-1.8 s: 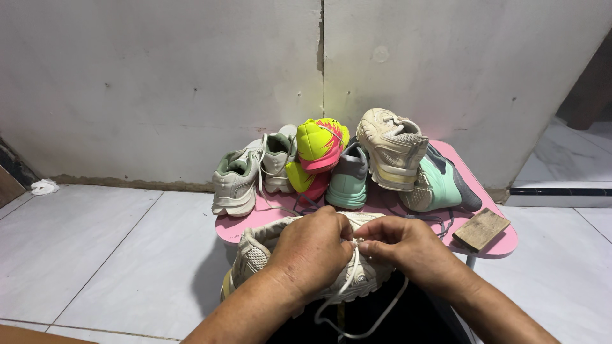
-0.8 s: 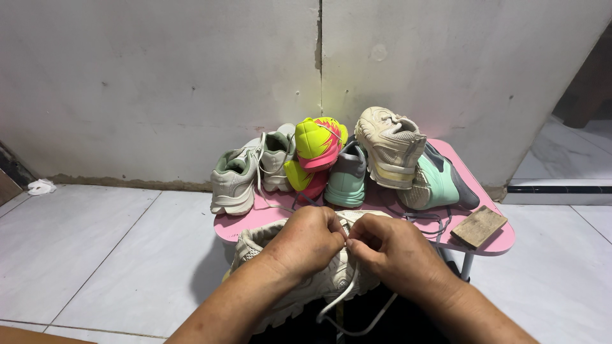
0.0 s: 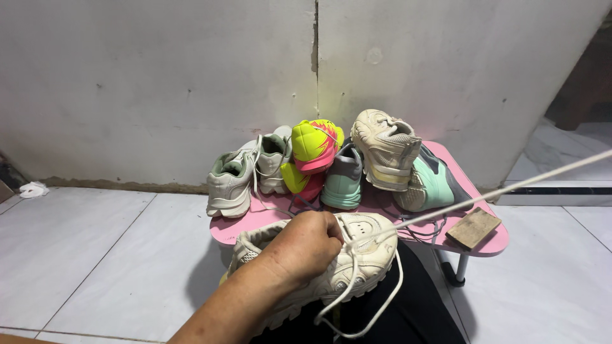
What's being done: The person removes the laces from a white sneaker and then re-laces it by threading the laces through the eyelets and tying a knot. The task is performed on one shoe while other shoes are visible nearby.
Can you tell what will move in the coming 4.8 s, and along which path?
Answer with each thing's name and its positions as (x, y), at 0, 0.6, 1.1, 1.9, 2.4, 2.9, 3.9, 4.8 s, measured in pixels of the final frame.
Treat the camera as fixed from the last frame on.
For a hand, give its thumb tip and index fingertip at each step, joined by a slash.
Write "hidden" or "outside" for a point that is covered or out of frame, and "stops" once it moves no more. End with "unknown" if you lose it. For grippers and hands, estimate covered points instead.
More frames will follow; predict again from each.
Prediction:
white shoelace: (368, 239) (357, 244) (354, 251) (394, 229) (395, 230) (343, 214) (350, 231) (348, 230)
left hand: (334, 243)/(339, 242) (317, 230)/(315, 210) (318, 220)/(316, 220) (316, 217)/(313, 218) (313, 215)/(308, 216) (330, 180)/(340, 199) (330, 219)/(326, 211) (328, 211)/(321, 210)
right hand: (531, 157)/(533, 143) (369, 205)/(358, 203) (374, 303)/(351, 282) (471, 173)/(456, 167) (527, 143)/(517, 132) (341, 194)/(338, 190) (351, 206)/(349, 209) (342, 209)/(342, 210)

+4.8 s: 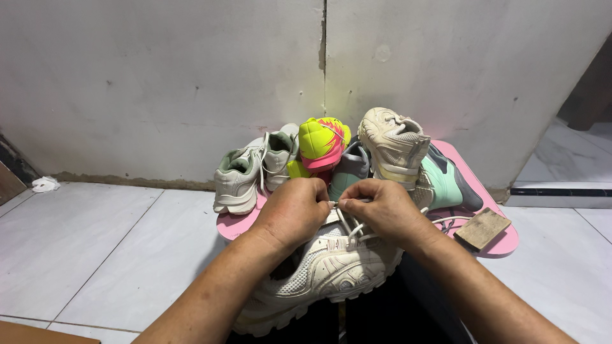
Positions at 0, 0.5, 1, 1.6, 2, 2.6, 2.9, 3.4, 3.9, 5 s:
white shoelace: (350, 226) (354, 227) (352, 227) (352, 227) (351, 230) (340, 229) (343, 216) (372, 203) (376, 211) (355, 217)
left hand: (330, 206)/(323, 206) (336, 207)/(333, 202) (336, 209)/(330, 204) (336, 210)/(327, 204) (327, 218)/(319, 216) (326, 201)/(320, 203) (322, 208)/(322, 212) (323, 203)/(323, 204) (332, 218)/(324, 211) (326, 224)/(319, 216)
right hand: (344, 205)/(344, 206) (351, 207)/(345, 207) (344, 208)/(345, 213) (344, 203)/(341, 206) (341, 212)/(338, 206) (336, 208)/(338, 199) (327, 154)/(327, 151) (510, 67)/(506, 60) (468, 157)/(464, 148) (401, 183)/(392, 195)

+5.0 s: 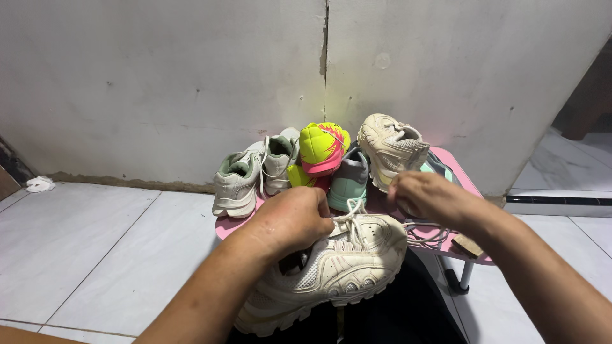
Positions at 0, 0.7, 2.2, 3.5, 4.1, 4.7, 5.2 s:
white shoelace: (356, 222) (357, 225) (353, 224) (349, 233) (363, 227) (363, 223) (348, 242)
left hand: (328, 228)/(321, 220) (350, 254)/(337, 240) (340, 249)/(336, 245) (335, 249)/(332, 238) (337, 257)/(334, 226) (342, 192)/(345, 208) (331, 227)/(334, 207)
right hand: (402, 189)/(393, 201) (370, 235)/(367, 236) (359, 247)/(357, 247) (348, 247)/(341, 229) (391, 143)/(386, 142) (439, 200)/(427, 210) (353, 203)/(360, 213)

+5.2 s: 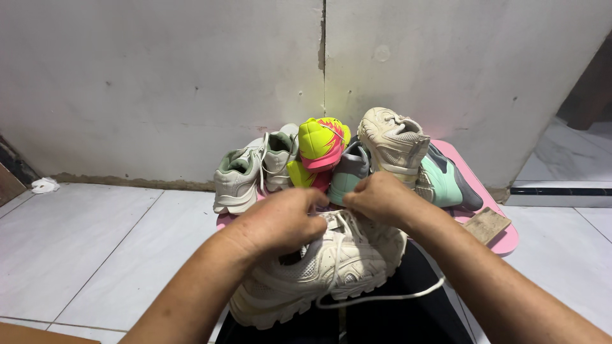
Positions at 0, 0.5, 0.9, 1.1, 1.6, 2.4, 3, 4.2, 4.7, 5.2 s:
white shoelace: (344, 235) (354, 218) (348, 215) (352, 210) (347, 216) (342, 227) (355, 217) (351, 220) (343, 228) (343, 226)
left hand: (325, 221)/(328, 200) (319, 229)/(321, 218) (328, 146)/(340, 178) (298, 131)/(321, 153) (343, 192)/(341, 188) (329, 222)/(331, 208) (374, 202)/(386, 182) (329, 219)/(319, 207) (325, 209)/(321, 207) (327, 208)/(321, 208)
right hand: (348, 196)/(356, 206) (452, 26)/(447, 49) (326, 148)/(326, 163) (318, 130)/(318, 131) (361, 95)/(343, 102) (355, 225)/(353, 211) (412, 48)/(399, 44) (387, 171)/(367, 175) (344, 208)/(342, 207) (349, 209)/(351, 209)

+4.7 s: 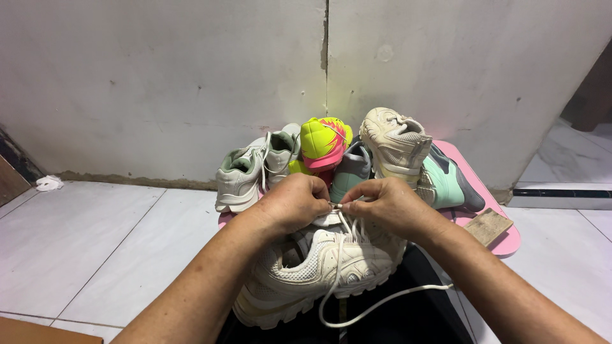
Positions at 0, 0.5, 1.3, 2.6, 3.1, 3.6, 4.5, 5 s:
left hand: (328, 211)/(324, 209) (330, 209)/(324, 209) (329, 210)/(324, 209) (320, 208)/(316, 209) (325, 205)/(324, 205) (328, 222)/(334, 212) (325, 243)/(324, 225) (331, 249)/(334, 243)
right hand: (347, 209)/(345, 208) (352, 211)/(354, 210) (346, 208)/(344, 210) (333, 214)/(331, 206) unknown

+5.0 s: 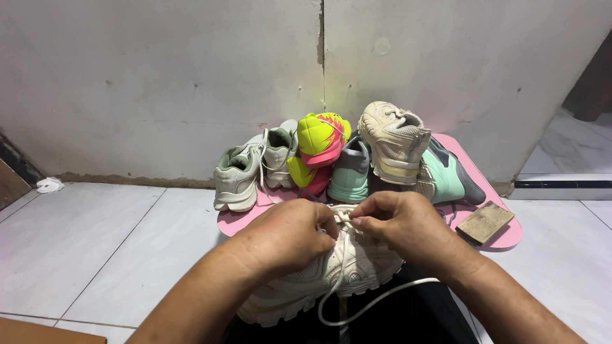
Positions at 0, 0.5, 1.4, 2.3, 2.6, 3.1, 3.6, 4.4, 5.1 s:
left hand: (328, 246)/(331, 240) (301, 223)/(307, 230) (328, 223)/(320, 207) (317, 214)/(315, 173) (326, 220)/(311, 182) (329, 219)/(327, 179) (322, 211)/(322, 174) (321, 214)/(324, 181) (324, 213)/(325, 181)
right hand: (355, 221)/(355, 223) (357, 219)/(353, 223) (368, 225)/(362, 226) (363, 210)/(358, 214) (360, 208)/(356, 213) (361, 205)/(356, 210) (352, 212)/(347, 206) (354, 215)/(344, 209) (346, 208)/(335, 205)

